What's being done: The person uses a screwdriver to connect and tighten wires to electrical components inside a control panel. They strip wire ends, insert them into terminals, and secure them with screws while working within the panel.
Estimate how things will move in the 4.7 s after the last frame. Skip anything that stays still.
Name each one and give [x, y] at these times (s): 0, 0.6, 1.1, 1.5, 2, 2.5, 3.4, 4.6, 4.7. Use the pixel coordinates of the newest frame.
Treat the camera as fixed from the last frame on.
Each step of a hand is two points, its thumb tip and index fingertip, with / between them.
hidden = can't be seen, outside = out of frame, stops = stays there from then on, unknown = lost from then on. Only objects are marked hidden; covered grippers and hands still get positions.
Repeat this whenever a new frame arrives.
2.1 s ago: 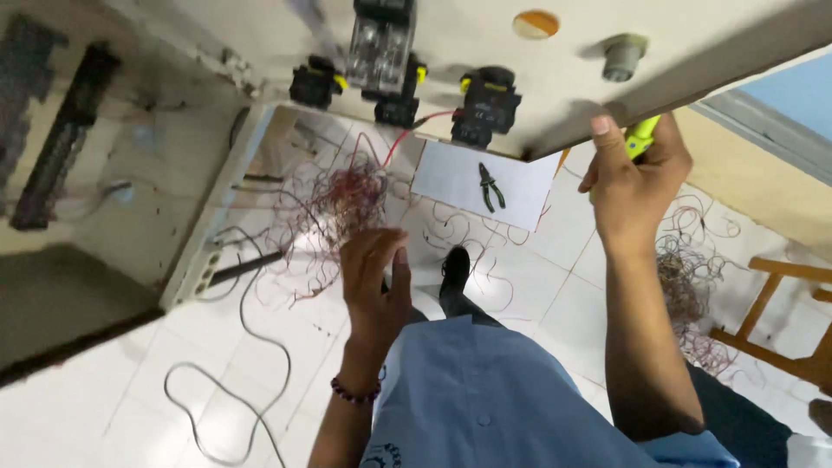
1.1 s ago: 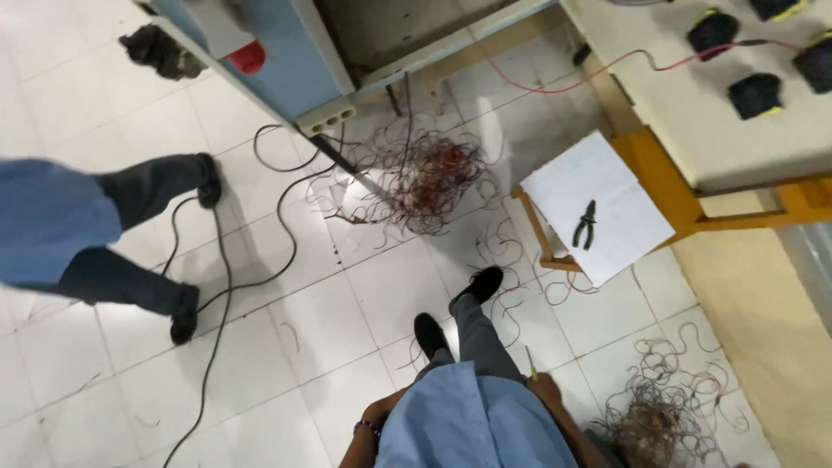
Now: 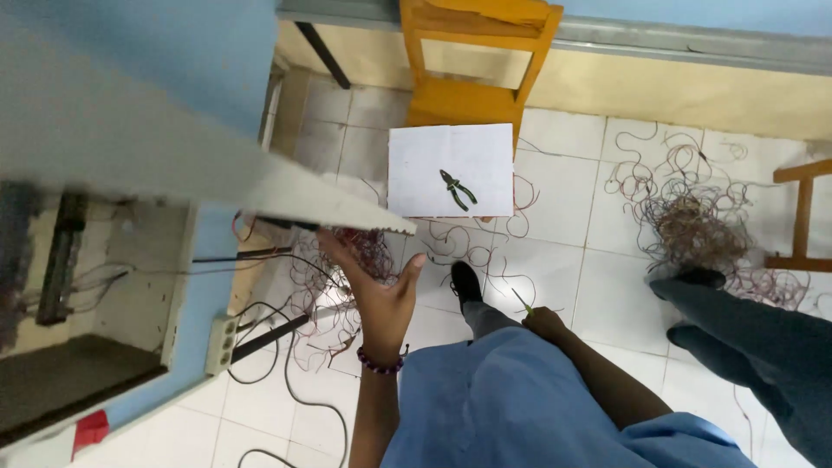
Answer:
yellow-green screwdriver: [528, 309] [526, 284] [523, 278] [525, 282] [526, 285] [527, 286] [527, 286] [523, 291] [522, 291]
grey control panel door with buttons: [169, 149] [179, 259] [174, 256] [175, 260] [173, 263] [170, 263] [167, 261] [157, 241] [156, 227]
left hand: [421, 257]/[320, 230] [409, 196]/[425, 234] [408, 197]/[423, 237] [403, 196]/[420, 235] [405, 211]/[421, 244] [402, 208]/[420, 243] [398, 194]/[416, 232] [412, 203]/[428, 241] [420, 190]/[398, 218]
right hand: [522, 326]/[527, 328] [516, 295]/[518, 297] [515, 288]/[517, 291] [519, 292]/[523, 296] [519, 294]/[522, 297] [521, 293]/[524, 295] [527, 293]/[528, 299] [510, 305]/[520, 306] [510, 304]/[518, 307]

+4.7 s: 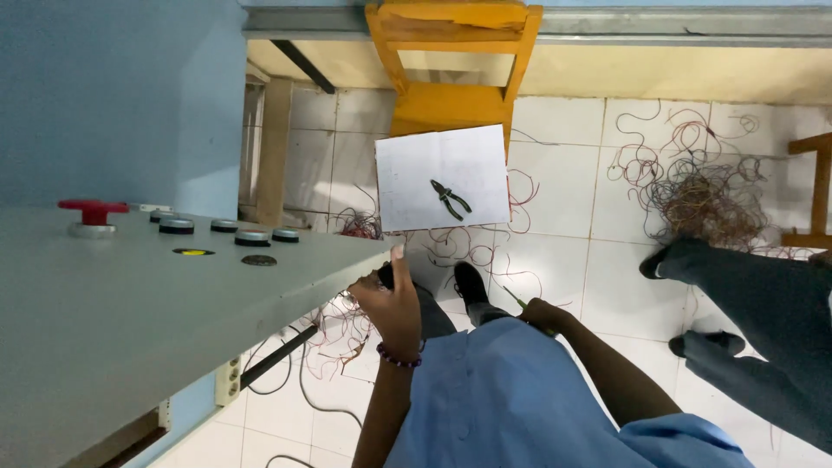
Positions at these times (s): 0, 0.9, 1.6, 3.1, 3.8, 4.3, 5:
yellow-green screwdriver: [526, 308] [536, 315] [551, 336] [561, 420] [511, 309] [510, 277] [500, 291]
grey control panel door with buttons: [143, 292] [157, 98] [228, 153] hidden hidden hidden hidden
thin red wire: hidden hidden [530, 287] [530, 287] [530, 287] [530, 287] [496, 314]
left hand: [404, 244]/[385, 270] [398, 184]/[358, 151] [376, 193]/[331, 163] outside [465, 406]/[465, 405] [452, 380]/[456, 381] [450, 368]/[454, 366]
right hand: [515, 323]/[524, 324] [542, 335]/[537, 335] [540, 352]/[548, 349] [564, 436]/[579, 437] [509, 318]/[513, 318] [511, 281]/[513, 273] [495, 299]/[494, 299]

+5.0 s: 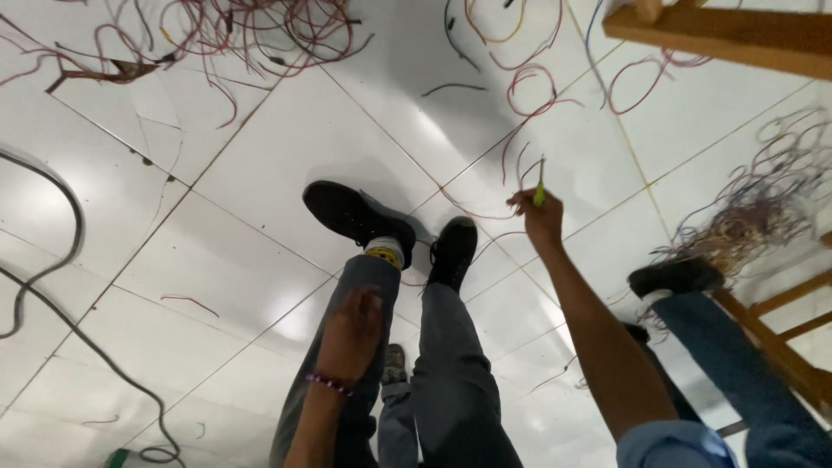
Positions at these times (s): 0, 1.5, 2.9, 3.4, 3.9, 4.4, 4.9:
yellow-green screwdriver: [539, 194] hidden hidden hidden hidden hidden [556, 421]

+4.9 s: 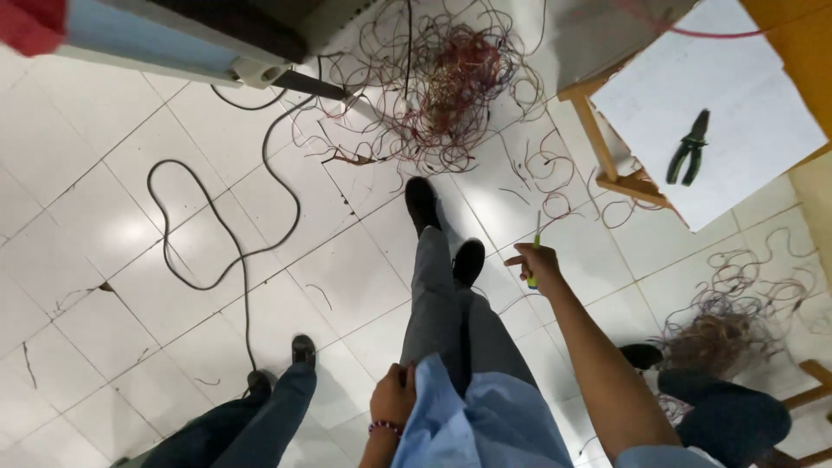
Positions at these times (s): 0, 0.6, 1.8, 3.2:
yellow-green screwdriver: [537, 247] [426, 169] [500, 331] outside
red wire piece: hidden hidden [453, 278] [810, 333]
left hand: [414, 365]/[410, 378] [364, 288]/[364, 304] [443, 284]/[466, 283] [694, 271]/[714, 254]
right hand: [515, 247]/[513, 250] [430, 175]/[430, 158] [481, 312]/[474, 302] outside/[830, 401]

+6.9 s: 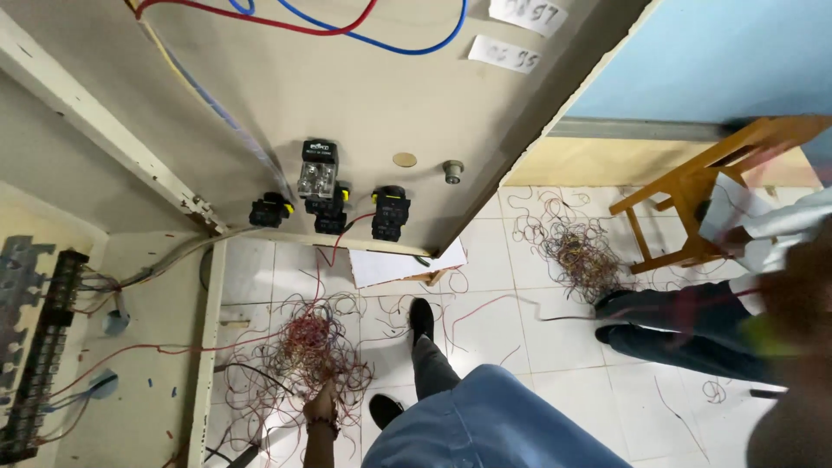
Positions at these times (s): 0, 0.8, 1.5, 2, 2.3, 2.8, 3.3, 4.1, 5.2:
yellow-green screwdriver: [770, 335] [501, 376] [437, 355] [488, 284] [475, 290] [468, 345] [494, 340] [497, 334] [430, 282]
red wire piece: [682, 306] [405, 364] [386, 361] [446, 319] [434, 321] [422, 341] [450, 335] [455, 330] hidden
left hand: [333, 374]/[331, 397] [368, 365]/[373, 348] [376, 377]/[366, 342] [272, 400]/[262, 395] [333, 425]/[345, 416] [420, 351]/[420, 342] [443, 326]/[438, 312] [449, 323]/[449, 324] [395, 206]/[390, 229]
right hand: [826, 280]/[807, 274] [450, 387]/[441, 383] [398, 375]/[387, 370] [445, 288]/[444, 297] [432, 296]/[433, 307] [422, 349]/[424, 362] [449, 350]/[453, 362] [459, 349]/[453, 343] [425, 298]/[406, 284]

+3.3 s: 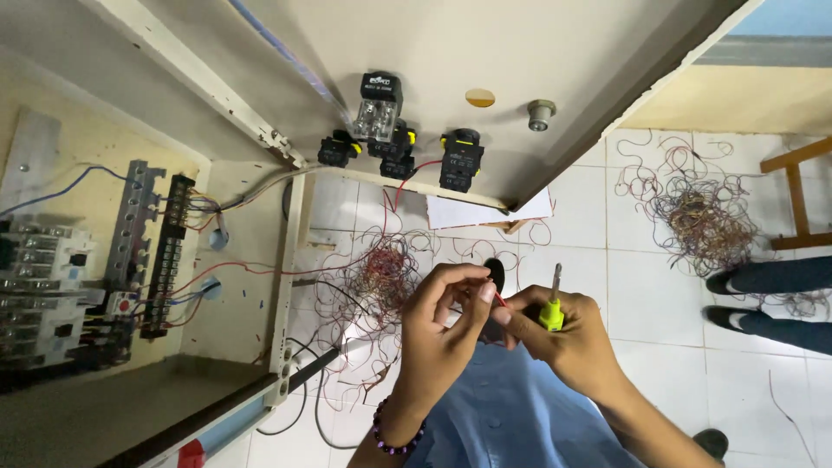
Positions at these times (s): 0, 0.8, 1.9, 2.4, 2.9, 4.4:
yellow-green screwdriver: [553, 312] [558, 305] [488, 237] [473, 226] [460, 238] [427, 272]
left hand: [490, 291]/[488, 275] [498, 290]/[499, 289] [458, 147]/[450, 173] [462, 134]/[444, 168] [459, 148]/[441, 183] [447, 194]/[437, 214]
right hand: [499, 313]/[501, 326] [510, 315]/[505, 306] [478, 255]/[461, 236] [468, 253]/[450, 212] [444, 258]/[453, 254] [421, 300]/[400, 284]

